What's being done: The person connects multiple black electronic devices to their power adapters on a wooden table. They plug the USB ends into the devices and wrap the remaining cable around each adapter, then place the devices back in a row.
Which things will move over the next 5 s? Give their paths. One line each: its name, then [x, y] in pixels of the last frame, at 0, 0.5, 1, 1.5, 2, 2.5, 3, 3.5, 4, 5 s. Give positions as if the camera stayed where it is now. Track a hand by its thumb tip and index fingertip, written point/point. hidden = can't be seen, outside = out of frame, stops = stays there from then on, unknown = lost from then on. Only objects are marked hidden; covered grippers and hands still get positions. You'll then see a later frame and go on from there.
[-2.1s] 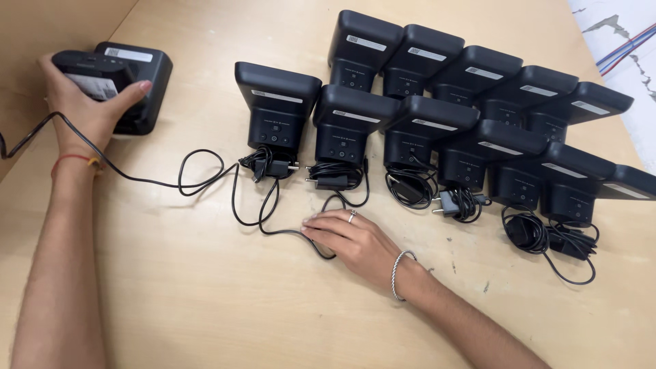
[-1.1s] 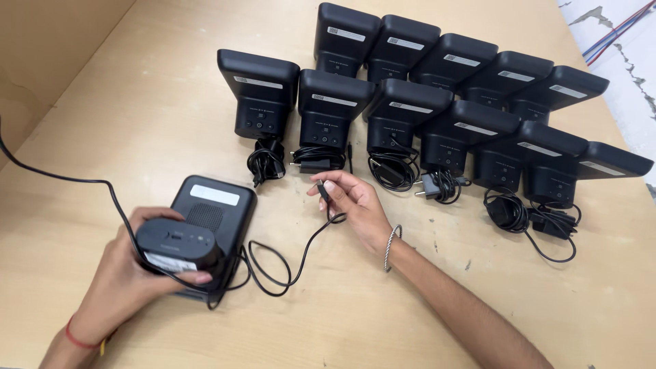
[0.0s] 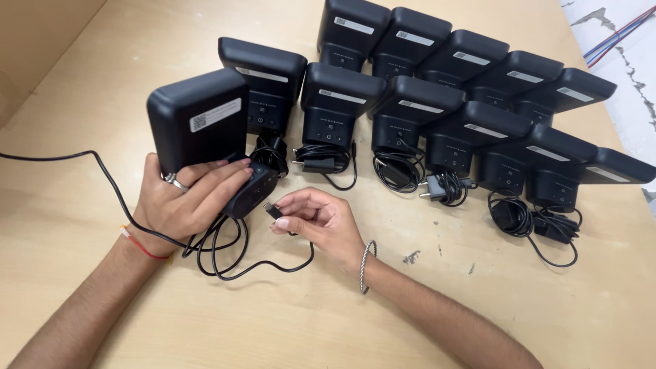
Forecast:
black speaker device with stand: [208, 138] [226, 152] [238, 163] [236, 163] [145, 98] [146, 90] [141, 79] [116, 50] [132, 88] [145, 86]
black power adapter with cable: [226, 251] [225, 262] [227, 276] [228, 280] [161, 210] [161, 210] outside [40, 120] [316, 247] [333, 272]
left hand: [235, 184]/[241, 169] [246, 194]/[260, 183] [249, 198]/[266, 194] [249, 205]/[265, 197] [196, 159]/[175, 121] [189, 148]/[164, 110] [187, 143]/[161, 102] [172, 138]/[144, 97] [182, 158]/[173, 122] [185, 156]/[187, 122]
right hand: [283, 221]/[279, 207] [284, 223]/[277, 211] [285, 227]/[290, 208] [286, 227]/[301, 207] [287, 221]/[289, 198] [127, 254]/[104, 227] outside [69, 163]/[60, 106] [314, 267]/[318, 228] [205, 167]/[208, 166]

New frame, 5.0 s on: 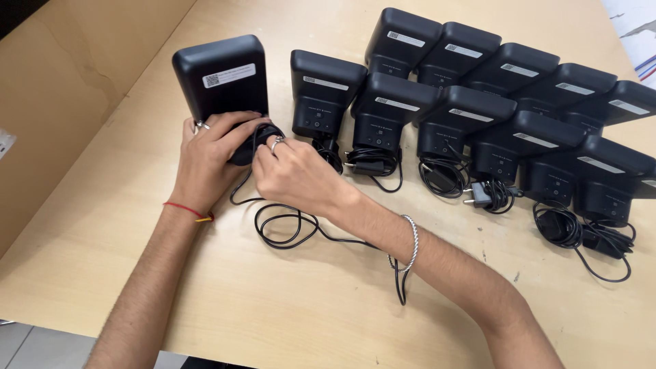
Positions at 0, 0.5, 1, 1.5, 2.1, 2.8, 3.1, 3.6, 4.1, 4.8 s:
black speaker device with stand: [226, 92] [228, 94] [227, 93] [233, 95] [196, 100] [197, 115] stops
black power adapter with cable: [395, 262] [395, 262] [395, 262] [395, 262] [276, 248] [386, 238] stops
black speaker device with stand: [324, 92] [324, 92] [324, 92] [324, 92] [324, 92] [310, 82] [319, 52] [339, 31] [339, 37] [339, 37]
black adapter with wrapped cable: [328, 154] [328, 154] [328, 154] [328, 154] [328, 154] [314, 148] [318, 109] [334, 78] [334, 78] [332, 87]
left hand: [257, 155]/[263, 124] [256, 155]/[263, 126] [255, 154]/[264, 125] [258, 159]/[265, 129] [243, 157]/[236, 125] [302, 173]/[316, 139] [294, 127]/[321, 109] [314, 91]/[325, 87] [318, 100]/[337, 87] [360, 206]/[357, 195]
right hand: [276, 164]/[279, 164] [273, 163]/[274, 157] [263, 160]/[269, 152] [268, 165]/[274, 162] [305, 218]/[297, 204] [327, 61]/[324, 39] [335, 35]/[332, 11] [356, 12]/outside [348, 29]/[358, 8] [382, 243]/[377, 213]

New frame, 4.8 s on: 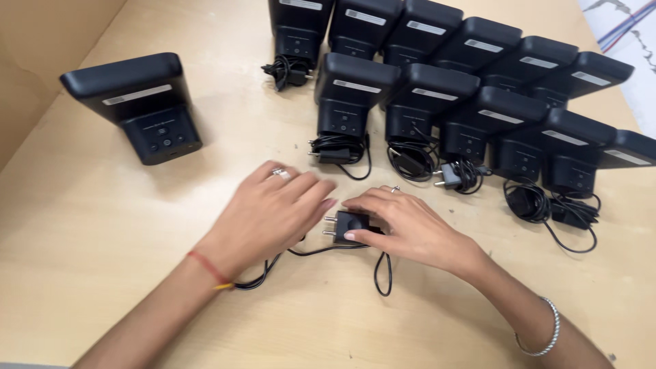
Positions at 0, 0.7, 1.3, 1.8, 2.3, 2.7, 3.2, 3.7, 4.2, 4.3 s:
black power adapter with cable: [353, 228] [354, 232] [346, 210] [368, 217] [336, 173] [329, 168] [360, 219] [349, 192] [347, 191] [353, 199]
left hand: [323, 199]/[320, 188] [353, 252]/[349, 207] [364, 227]/[355, 189] [371, 222]/[372, 210] [338, 177]/[336, 170] [339, 181]/[321, 167] [358, 233]/[364, 201] [352, 203]/[352, 187] [349, 204]/[347, 179] [355, 217]/[357, 188]
right hand: [350, 236]/[345, 205] [377, 214]/[363, 205] [373, 224]/[360, 201] [383, 194]/[367, 181] [394, 193]/[382, 164] [359, 227]/[349, 209] [392, 231]/[396, 217] [378, 208]/[365, 196] [398, 233]/[395, 217] [409, 225]/[409, 210]

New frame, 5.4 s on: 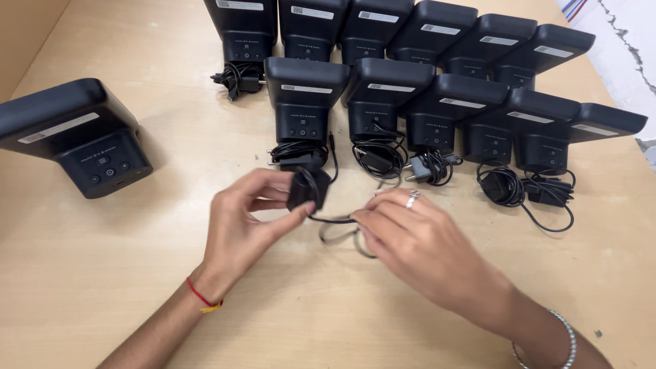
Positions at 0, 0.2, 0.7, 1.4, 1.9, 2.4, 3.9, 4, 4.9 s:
black power adapter with cable: [309, 189] [339, 227] [304, 186] [335, 227] [306, 183] [299, 179] [337, 227] [344, 231] [331, 225]
left hand: [308, 207]/[300, 180] [329, 244]/[333, 205] [291, 204]/[292, 185] [321, 246]/[329, 209] [299, 205]/[298, 179] [297, 200]/[298, 167] [321, 245]/[334, 211] [329, 246]/[341, 213] [325, 236]/[332, 208]
right hand: [364, 239]/[359, 220] [394, 223]/[381, 205] [332, 236]/[317, 217] [404, 233]/[399, 215] [343, 229]/[322, 196] [373, 222]/[378, 212] [374, 281]/[353, 264] [369, 293]/[350, 277] [343, 348]/[314, 309]

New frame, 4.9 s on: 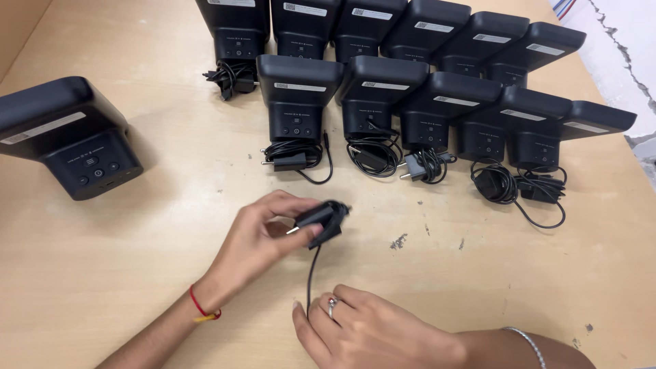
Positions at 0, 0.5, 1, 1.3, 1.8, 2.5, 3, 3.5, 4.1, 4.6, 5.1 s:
black power adapter with cable: [321, 222] [355, 268] [289, 176] [315, 206] [331, 234] [328, 229] [316, 234] [315, 229] [318, 226] [322, 226] [315, 227]
left hand: [316, 233]/[322, 205] [334, 276]/[328, 212] [281, 187]/[279, 159] [306, 220]/[310, 187] [315, 241]/[329, 219] [313, 231]/[311, 213] [304, 218]/[301, 207] [296, 212]/[297, 211] [296, 210]/[299, 208] [307, 213]/[307, 205] [300, 212]/[308, 202]
right hand: [335, 344]/[306, 306] [365, 221]/[354, 211] [331, 232]/[333, 215] [349, 251]/[335, 235] [342, 231]/[330, 223] [344, 223]/[323, 209] [335, 226]/[326, 211] [337, 222]/[327, 203] [337, 219]/[329, 201] [341, 215]/[330, 199] [339, 209]/[328, 200]

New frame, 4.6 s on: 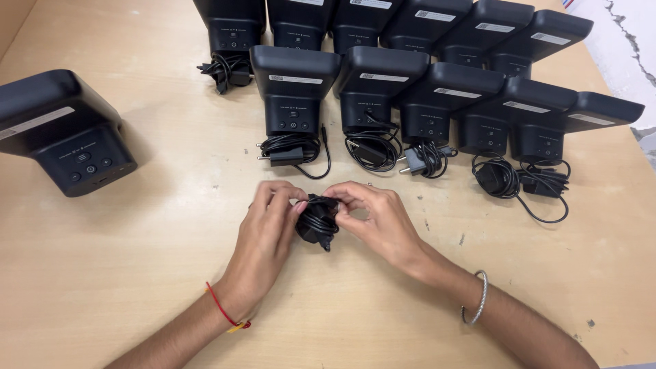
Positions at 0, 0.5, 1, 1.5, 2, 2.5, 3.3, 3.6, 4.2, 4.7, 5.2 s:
black speaker device with stand: [56, 129] [56, 129] [56, 129] [56, 129] [56, 129] [53, 125] [161, 106] [191, 89] [203, 85] [196, 83] [196, 83]
black power adapter with cable: [317, 220] [310, 221] [304, 215] [299, 223] [293, 225] [229, 266] [227, 262] [224, 265] [221, 261] [225, 206] [211, 157]
left hand: [301, 206]/[301, 198] [294, 205]/[302, 195] [288, 196]/[295, 185] [321, 229]/[299, 180] [231, 196]/[198, 154] [121, 178]/outside [190, 161]/[133, 74] [217, 146]/[163, 60] [228, 142]/[175, 59] [177, 119]/[123, 69] [213, 179]/[188, 118]
right hand: [337, 209]/[326, 193] [334, 203]/[324, 194] [329, 207]/[318, 190] [323, 215]/[313, 197] [297, 262]/[302, 187] [229, 303]/[211, 285] [223, 298]/[205, 281] [220, 298]/[202, 281] [217, 297]/[200, 279] [223, 238]/[200, 193] [213, 184]/[200, 135]

